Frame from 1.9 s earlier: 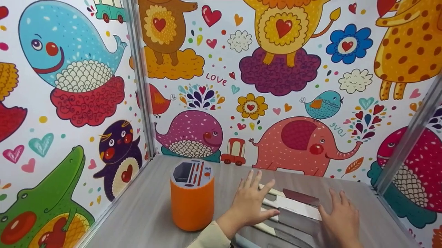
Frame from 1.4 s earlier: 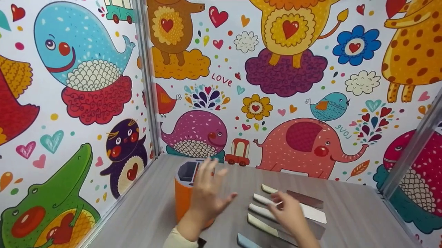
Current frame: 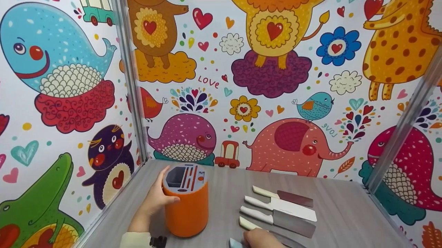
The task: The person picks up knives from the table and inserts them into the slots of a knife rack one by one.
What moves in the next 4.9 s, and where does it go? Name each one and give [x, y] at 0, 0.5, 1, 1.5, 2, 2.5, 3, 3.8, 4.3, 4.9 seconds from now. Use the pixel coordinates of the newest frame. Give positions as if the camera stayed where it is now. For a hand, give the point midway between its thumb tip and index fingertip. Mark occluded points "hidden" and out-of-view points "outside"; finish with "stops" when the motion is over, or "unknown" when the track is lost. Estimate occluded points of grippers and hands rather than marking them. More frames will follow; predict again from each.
small knife with light blue handle: [237, 245] [237, 242] [256, 224] [260, 216] [256, 217] [252, 220] [251, 219] [239, 192] [206, 153] [183, 144]
left hand: [176, 182] [177, 182] [177, 182] [169, 173] [202, 180] [253, 192] [258, 198] [246, 173] [208, 132] [181, 122]
right hand: outside outside [252, 223] [259, 211] [254, 212] [250, 214] [250, 216] [260, 194] [212, 207] [202, 207]

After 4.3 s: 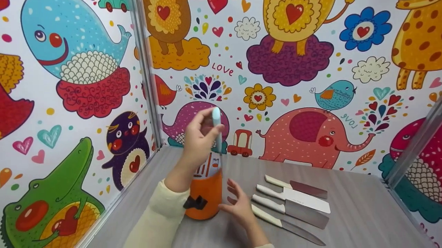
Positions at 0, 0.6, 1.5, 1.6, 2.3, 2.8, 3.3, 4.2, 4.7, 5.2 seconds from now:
small knife with light blue handle: [219, 141] [196, 132] [200, 154] stops
slim knife with cream handle: [282, 224] [282, 224] [282, 224] [282, 224] [282, 224] [282, 224] [282, 224] [282, 224] [282, 224] [276, 207]
left hand: [221, 120] [194, 110] [204, 135] [203, 137] [203, 136] [190, 170] [190, 176] stops
right hand: [224, 194] [214, 193] [214, 193] [214, 193] [214, 193] [214, 194] [214, 193] [235, 211] [267, 219] [271, 222]

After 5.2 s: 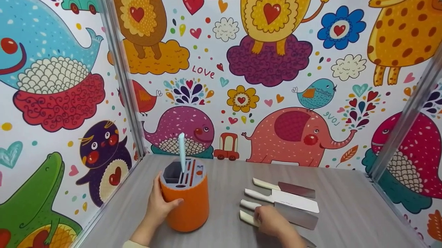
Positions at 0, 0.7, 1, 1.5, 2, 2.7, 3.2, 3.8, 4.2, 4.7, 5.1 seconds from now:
slim knife with cream handle: [259, 223] [257, 223] [257, 224] [255, 221] [251, 214] [251, 213] [247, 216] [254, 210] [248, 209] [244, 212] [240, 211]
left hand: [173, 185] [173, 185] [172, 185] [172, 185] [172, 185] [171, 184] [177, 181] [235, 175] [245, 186] stops
right hand: [260, 227] [257, 223] [257, 226] [250, 220] [250, 206] [254, 199] [249, 201] [250, 200] [246, 201] stops

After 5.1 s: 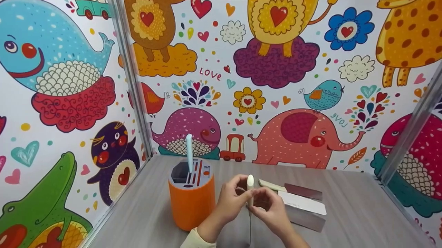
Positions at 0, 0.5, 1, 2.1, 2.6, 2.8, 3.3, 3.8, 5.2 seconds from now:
slim knife with cream handle: [250, 208] [241, 197] [220, 167] [195, 143] [188, 151] [188, 152] [193, 156] [195, 154] [195, 161]
left hand: [255, 187] [241, 173] [218, 145] [197, 123] [186, 131] [186, 131] [196, 140] [197, 147] [184, 185]
right hand: [250, 203] [257, 192] [231, 190] [207, 197] stops

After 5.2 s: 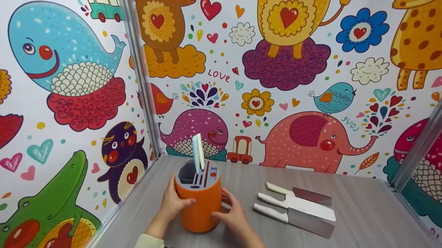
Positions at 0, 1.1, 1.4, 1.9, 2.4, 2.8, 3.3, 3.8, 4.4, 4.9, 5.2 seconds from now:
steel cleaver with white handle: [297, 220] [297, 220] [303, 222] [301, 222] [282, 217] [273, 209] [271, 210] [270, 211] [266, 212] [256, 215] [254, 213]
left hand: [190, 186] [189, 185] [189, 185] [190, 186] [190, 186] [189, 186] [189, 184] [202, 184] [254, 178] [262, 187] [263, 186]
right hand: [216, 199] [270, 212] [272, 215] [274, 218] [266, 213] [273, 194] [273, 192] [268, 192] [262, 195] [253, 199] [252, 198]

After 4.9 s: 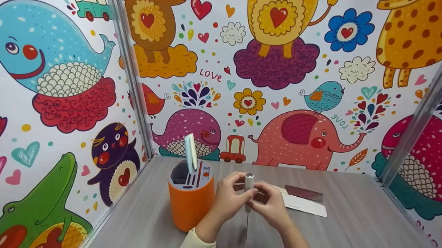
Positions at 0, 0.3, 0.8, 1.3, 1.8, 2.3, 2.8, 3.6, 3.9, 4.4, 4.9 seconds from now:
steel cleaver with white handle: [248, 212] [246, 211] [244, 211] [241, 200] [221, 169] [200, 156] [198, 155] [198, 165] stops
left hand: [255, 185] [255, 184] [255, 183] [251, 170] [223, 134] [199, 125] [198, 123] [200, 139] [201, 146] [200, 146] [194, 149]
right hand: [246, 197] [245, 196] [246, 196] [252, 191] [242, 193] [212, 199] [207, 201] stops

